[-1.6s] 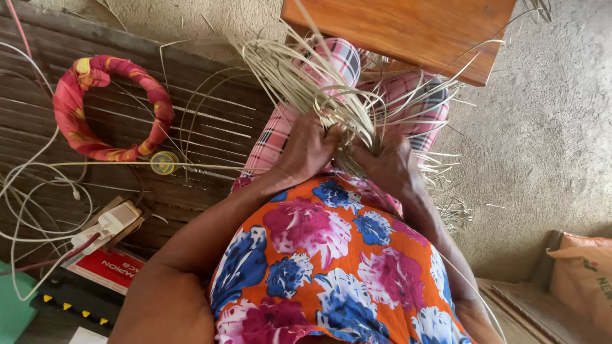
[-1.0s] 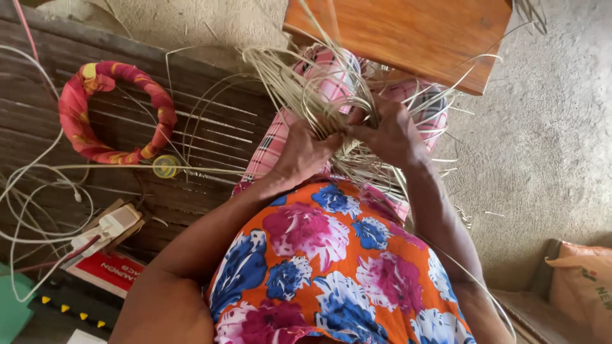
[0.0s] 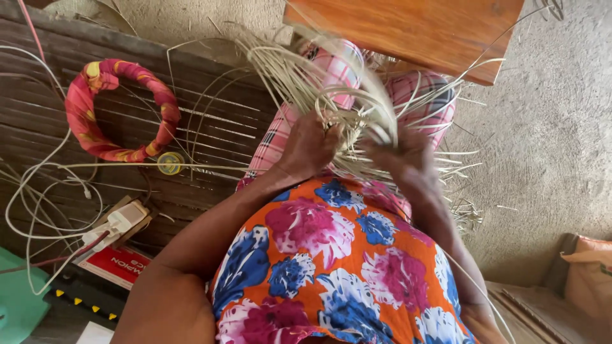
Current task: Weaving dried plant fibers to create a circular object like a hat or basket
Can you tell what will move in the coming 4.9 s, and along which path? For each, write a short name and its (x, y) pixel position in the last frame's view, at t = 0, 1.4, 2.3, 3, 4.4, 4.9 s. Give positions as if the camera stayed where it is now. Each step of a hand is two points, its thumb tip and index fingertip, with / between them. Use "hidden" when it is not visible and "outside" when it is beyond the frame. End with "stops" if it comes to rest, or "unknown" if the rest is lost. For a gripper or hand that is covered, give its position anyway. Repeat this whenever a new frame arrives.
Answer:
left hand: (344, 129)/(338, 132) (342, 122)/(345, 125) (347, 128)/(350, 123) (359, 120)/(358, 116) (337, 125)/(335, 124) (349, 130)/(344, 129)
right hand: (360, 148)/(366, 143) (359, 143)/(364, 143) (365, 134)/(379, 127) (351, 122)/(349, 110) (374, 146)/(380, 139) (354, 148)/(356, 145)

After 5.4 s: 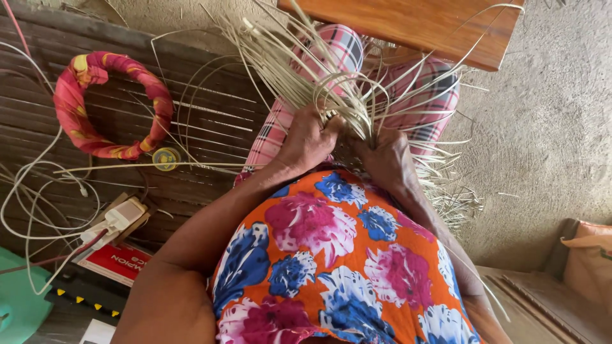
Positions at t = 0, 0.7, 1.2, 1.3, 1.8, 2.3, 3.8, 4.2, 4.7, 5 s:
woven straw piece with loose fiber strands: (348, 124) (349, 120) (348, 119) (350, 121) (352, 123) (351, 125) (349, 111) (350, 97) (333, 97) (350, 108)
left hand: (342, 118)/(342, 111) (344, 126)/(341, 124) (346, 126)/(340, 133) (342, 121)/(334, 133) (339, 121)/(332, 124) (347, 124)/(340, 122) (335, 96)/(311, 124) (326, 97)/(320, 92) (321, 85)/(311, 91) (339, 97)/(324, 106)
right hand: (348, 144)/(352, 148) (360, 94)/(366, 90) (355, 131)/(361, 144) (335, 140)/(340, 139) (348, 144)/(350, 137) (356, 144)/(361, 150) (355, 148)/(365, 108) (352, 144)/(351, 123) (391, 149)/(400, 155) unknown

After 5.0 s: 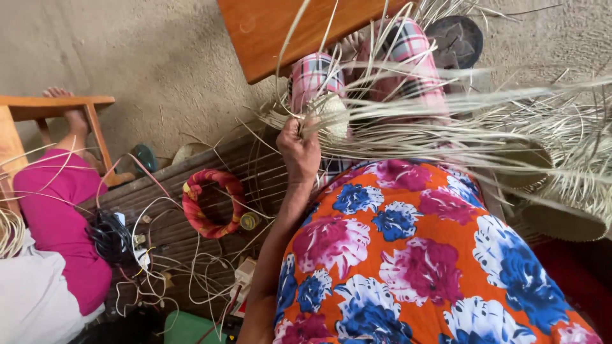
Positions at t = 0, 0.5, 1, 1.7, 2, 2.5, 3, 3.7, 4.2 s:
woven straw piece with loose fiber strands: (331, 118) (333, 125) (328, 128) (333, 137) (339, 146) (338, 154) (339, 151) (336, 144) (333, 146)
left hand: (313, 118)/(311, 130) (320, 125)/(316, 130) (306, 127)/(304, 124) (190, 136)/(219, 140) (318, 156)/(321, 162) (320, 160)/(324, 158) (315, 163)/(315, 166) (323, 158)/(326, 158) (318, 146)/(321, 166)

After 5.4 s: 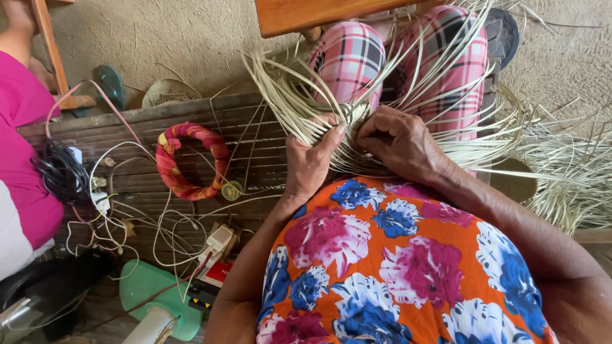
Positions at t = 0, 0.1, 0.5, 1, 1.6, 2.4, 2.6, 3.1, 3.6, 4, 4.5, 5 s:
woven straw piece with loose fiber strands: (350, 136) (350, 136) (350, 139) (328, 127) (338, 143) (327, 147) (328, 145) (329, 147) (330, 144) (323, 137) (317, 140) (325, 141)
left hand: (351, 136)/(347, 145) (352, 136)/(348, 143) (357, 137)/(352, 137) (339, 134)/(328, 146) (312, 112)/(320, 115) (311, 147)/(308, 165) (318, 143)/(319, 158) (316, 151)/(317, 159) (316, 146)/(318, 153) (324, 146)/(327, 149) (324, 145)/(328, 147) (316, 146)/(322, 147)
right hand: (358, 142)/(359, 136) (357, 144)/(358, 137) (356, 121)/(359, 114) (355, 113)/(355, 116) (346, 137)/(332, 124) (344, 132)/(324, 127) (343, 133)/(324, 127) (339, 139)/(323, 127) (344, 149)/(328, 126) (325, 159)/(320, 146) (304, 164)/(302, 151) outside

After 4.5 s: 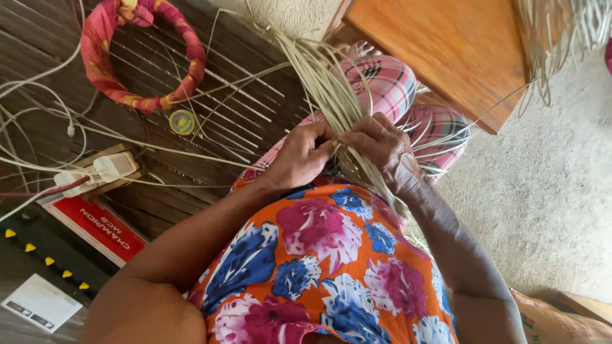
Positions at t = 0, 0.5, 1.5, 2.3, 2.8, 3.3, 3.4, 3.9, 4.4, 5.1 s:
woven straw piece with loose fiber strands: (348, 139) (362, 145) (350, 139) (344, 144) (342, 151) (349, 150) (348, 149) (347, 147) (352, 151) (355, 152)
left hand: (336, 145)/(338, 149) (337, 142)/(340, 146) (337, 148)/(339, 148) (346, 140)/(350, 136) (344, 144)/(348, 146) (350, 142)/(356, 132) (344, 139)/(351, 136) (349, 145)/(348, 134) (336, 141)/(350, 135) (334, 149)/(341, 153)
right hand: (341, 153)/(341, 140) (570, 118)/(560, 110) (338, 137)/(346, 139) (329, 132)/(343, 139) (344, 155)/(353, 158) (338, 135)/(348, 135) (341, 141)/(356, 143) (337, 130)/(350, 133) (357, 138)/(361, 140) (356, 137)/(359, 142)

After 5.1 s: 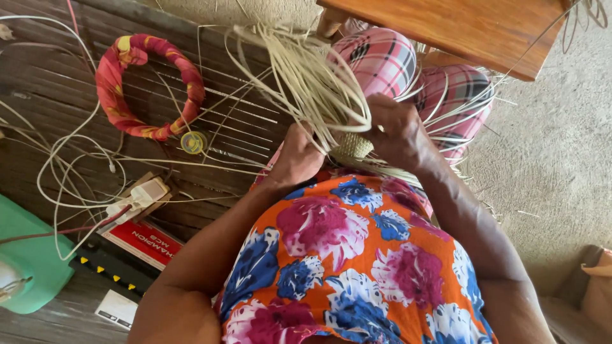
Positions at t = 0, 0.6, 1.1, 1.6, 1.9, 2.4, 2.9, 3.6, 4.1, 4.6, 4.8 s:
woven straw piece with loose fiber strands: (350, 141) (347, 145) (350, 146) (350, 143) (350, 148) (352, 146) (351, 147) (351, 141) (351, 123) (367, 111) (372, 111)
left hand: (329, 141)/(337, 145) (335, 135)/(350, 133) (333, 135)/(329, 130) (344, 133)/(337, 132) (347, 131)/(347, 131) (339, 132)/(336, 131) (353, 136)/(354, 128) (351, 117)/(348, 124) (375, 119)/(369, 108) (351, 101)/(340, 87) (357, 120)/(353, 109)
right hand: (346, 126)/(350, 130) (347, 138)/(359, 140) (340, 127)/(351, 127) (336, 120)/(340, 117) (349, 139)/(354, 140) (349, 124)/(360, 123) (350, 115)/(357, 117) (351, 161)/(354, 158) (374, 123)/(361, 121) (431, 202)/(412, 189) (442, 236)/(435, 242)

